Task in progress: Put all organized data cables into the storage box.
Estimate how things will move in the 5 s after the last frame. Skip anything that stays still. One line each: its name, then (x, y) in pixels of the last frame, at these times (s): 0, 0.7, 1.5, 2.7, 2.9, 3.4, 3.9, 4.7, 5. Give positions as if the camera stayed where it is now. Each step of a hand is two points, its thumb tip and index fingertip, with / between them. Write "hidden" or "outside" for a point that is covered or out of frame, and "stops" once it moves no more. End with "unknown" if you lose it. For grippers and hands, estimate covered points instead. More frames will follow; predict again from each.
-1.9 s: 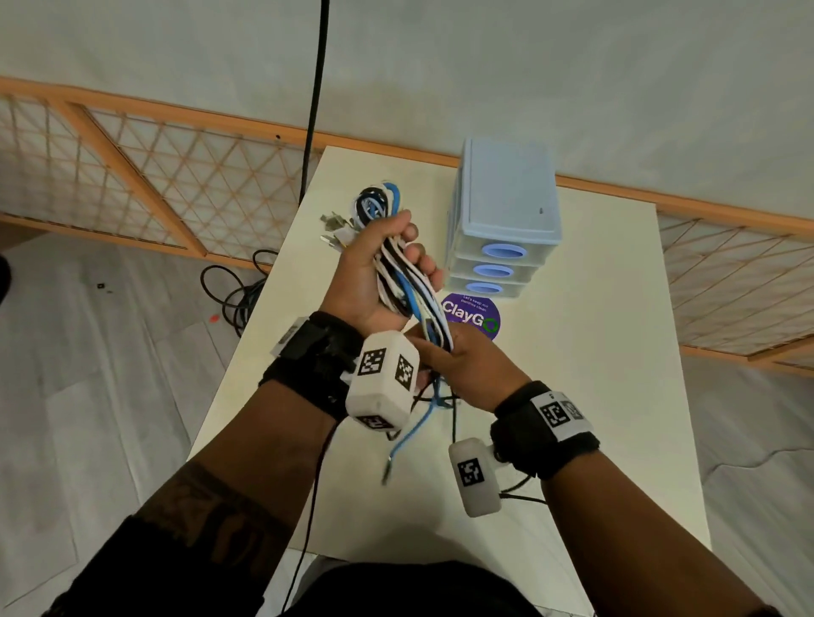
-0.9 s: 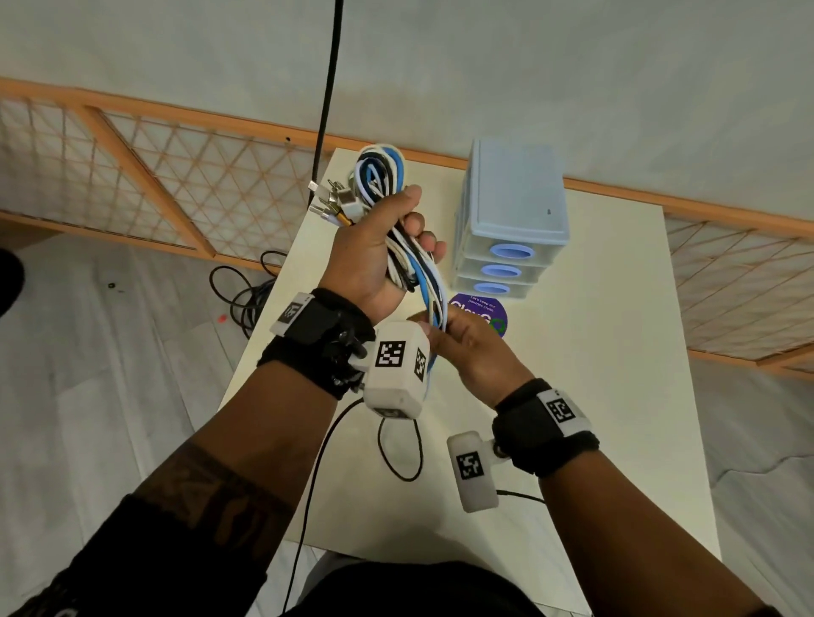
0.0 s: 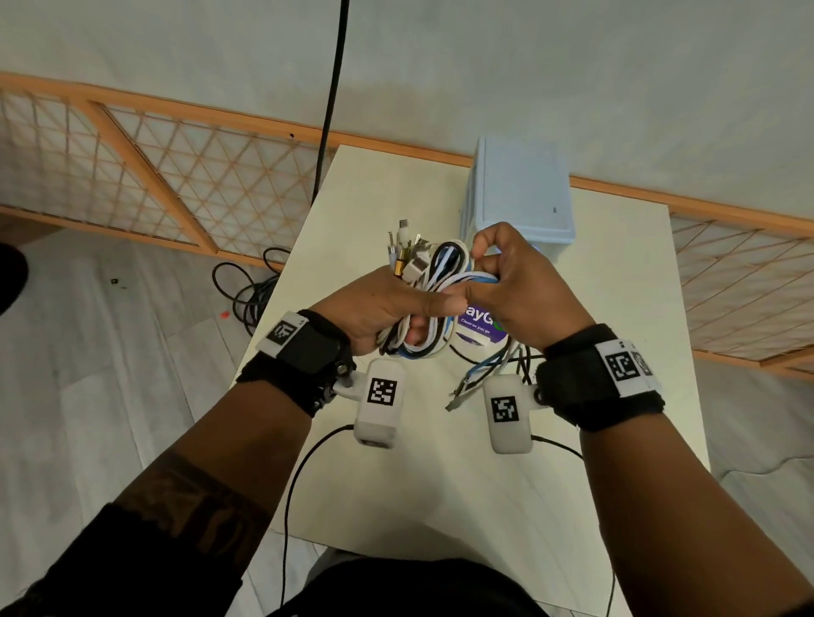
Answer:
bundle of white, black and blue data cables: (429, 293) (408, 253) (429, 265) (391, 212) (398, 221) (379, 223) (409, 290) (397, 292) (400, 283)
left hand: (474, 311)/(456, 308) (436, 242)/(427, 257) (456, 265)/(463, 253) (417, 201)/(419, 201) (424, 208)/(426, 214) (404, 216)/(406, 226) (440, 322)/(445, 292) (427, 299)/(425, 296) (427, 273)/(442, 273)
right hand: (442, 289)/(475, 258) (467, 267)/(442, 290) (455, 263)/(439, 251) (425, 335)/(434, 278) (436, 309)/(422, 262) (406, 334)/(411, 352) (414, 348)/(429, 347) (463, 278)/(453, 269) (452, 262)/(452, 240)

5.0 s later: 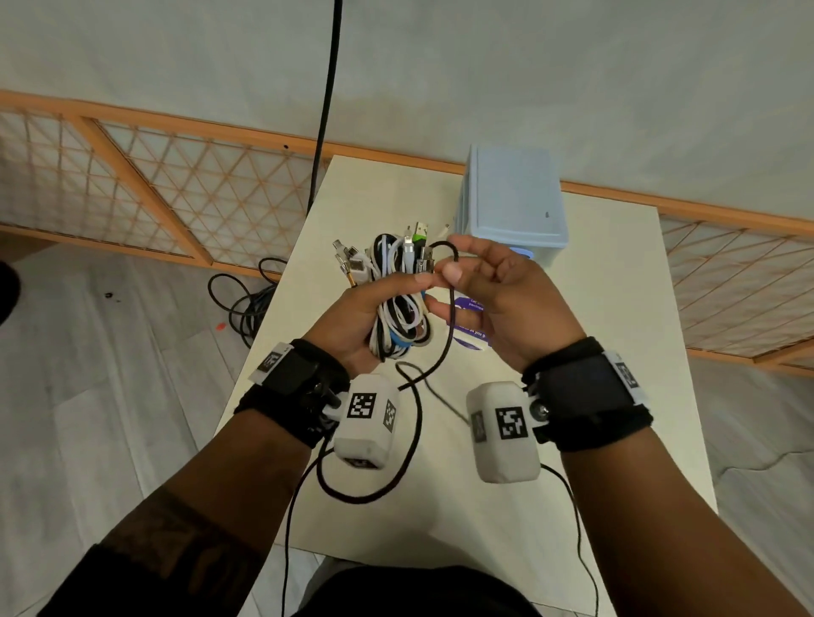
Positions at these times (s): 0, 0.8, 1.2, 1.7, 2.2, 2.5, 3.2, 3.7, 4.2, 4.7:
bundle of white, black and blue data cables: (398, 291) (416, 282) (393, 232) (382, 212) (358, 208) (360, 237) (409, 276) (378, 236) (395, 252) (399, 257)
left hand: (425, 280)/(440, 280) (445, 290)/(451, 280) (424, 231)/(428, 239) (414, 212)/(412, 215) (393, 200)/(386, 196) (401, 234)/(412, 225) (443, 285)/(450, 267) (406, 236)/(414, 227) (424, 248)/(436, 245) (430, 250)/(434, 243)
right hand: (449, 269)/(448, 248) (432, 250)/(443, 275) (430, 318)/(433, 317) (424, 346)/(414, 351) (437, 329)/(425, 340) (457, 303)/(452, 327) (486, 247)/(460, 270) (484, 255)/(448, 268) (437, 262)/(443, 257) (440, 275)/(429, 228)

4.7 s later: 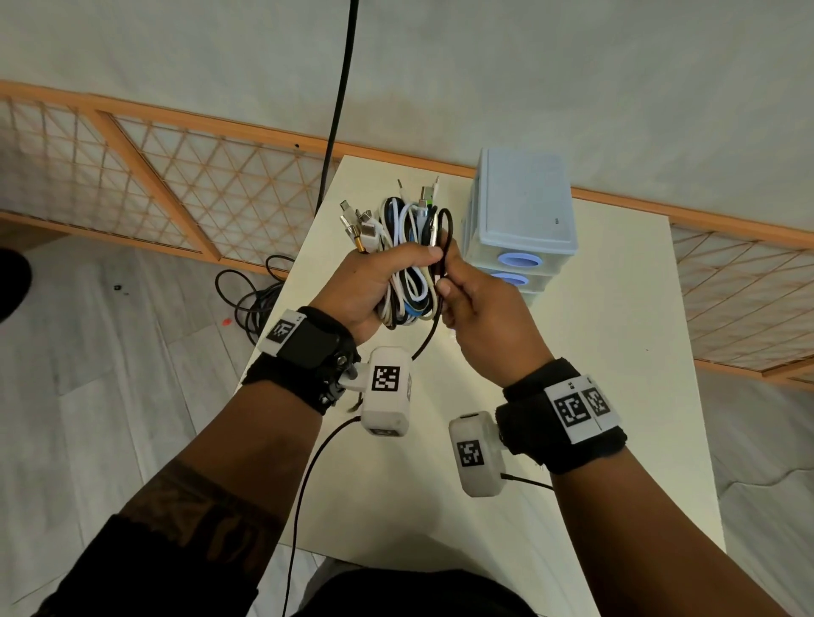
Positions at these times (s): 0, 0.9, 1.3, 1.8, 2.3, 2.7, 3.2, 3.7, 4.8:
bundle of white, black and blue data cables: (407, 260) (411, 249) (406, 290) (419, 293) (426, 304) (421, 303) (413, 291) (435, 308) (472, 292)
left hand: (438, 253)/(442, 247) (438, 235)/(455, 242) (442, 292)/(446, 295) (449, 295)/(456, 279) (457, 314)/(460, 292) (454, 311)/(462, 291) (438, 288)/(436, 294) (462, 303)/(465, 298) (492, 297)/(495, 294)
right hand: (447, 279)/(438, 232) (434, 335)/(437, 368) (482, 290)/(464, 301) (467, 284)/(443, 281) (458, 298)/(464, 285) (464, 287)/(488, 279) (482, 330)/(480, 321) (477, 304)/(481, 297) (532, 284)/(528, 285)

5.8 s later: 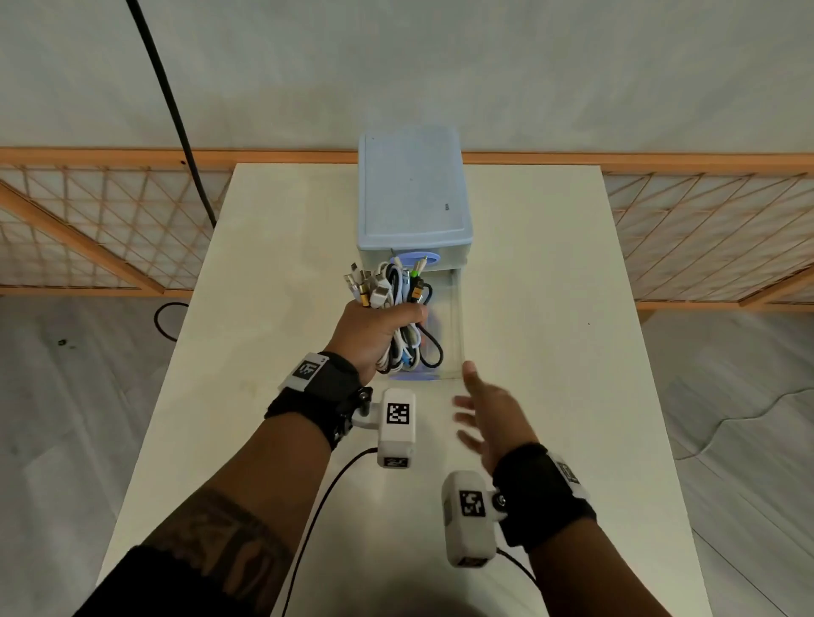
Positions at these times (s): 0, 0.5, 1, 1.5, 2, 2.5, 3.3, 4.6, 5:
bundle of white, black and blue data cables: (399, 315) (417, 313) (417, 314) (413, 314) (412, 318) (415, 317) (415, 317) (420, 313) (411, 310)
left hand: (423, 314)/(419, 318) (452, 302)/(439, 316) (454, 312)/(430, 310) (403, 277)/(355, 293) (401, 284)/(392, 316) (416, 273)/(397, 311) (426, 282)/(403, 298) (435, 313)/(375, 289) (376, 282)/(380, 276)
right hand: (465, 355)/(460, 385) (424, 279)/(429, 317) (395, 280)/(416, 306) (396, 288)/(425, 305) (394, 305)/(420, 310) (400, 304)/(425, 306) (403, 302)/(428, 309) (417, 286)/(473, 257) (415, 286)/(460, 266)

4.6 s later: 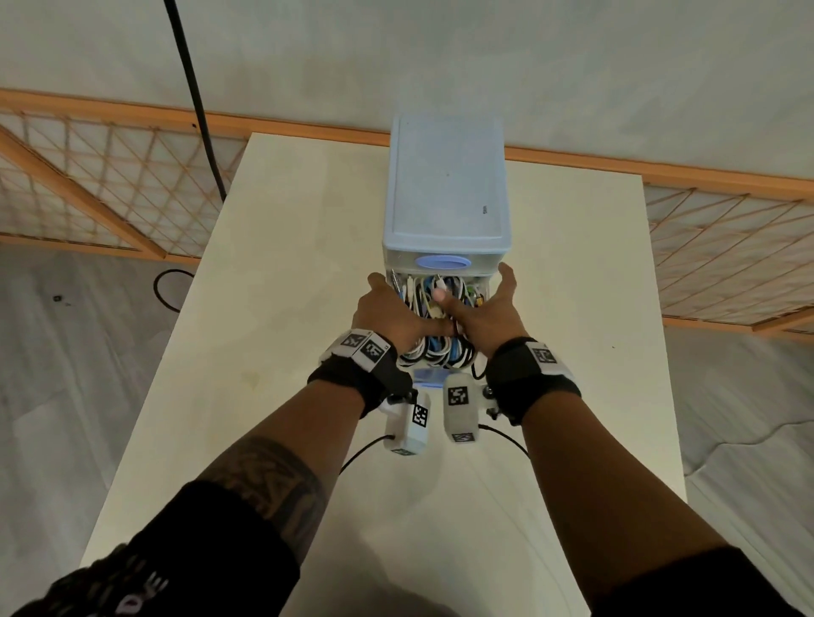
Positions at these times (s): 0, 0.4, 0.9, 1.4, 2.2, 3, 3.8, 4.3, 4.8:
bundle of white, black and blue data cables: (439, 321) (429, 317) (432, 317) (438, 317) (443, 318) (434, 311) (426, 294) (424, 287) (431, 272)
clear plastic drawer with blue handle: (432, 370) (432, 370) (432, 370) (432, 370) (432, 370) (424, 359) (424, 332) (427, 315) (432, 282)
left hand: (456, 324)/(392, 289) (396, 284)/(399, 276) (403, 294)/(401, 292) (410, 316)/(424, 285) (417, 334)/(441, 277) (422, 378)/(429, 299) (414, 345)/(421, 276) (419, 324)/(376, 237) (423, 285)/(381, 230)
right hand: (440, 293)/(501, 265) (437, 292)/(485, 272) (436, 290)/(484, 275) (439, 293)/(480, 279) (434, 300)/(465, 300) (417, 275)/(461, 273) (481, 283)/(486, 260) (443, 277)/(480, 253) (457, 289)/(485, 260)

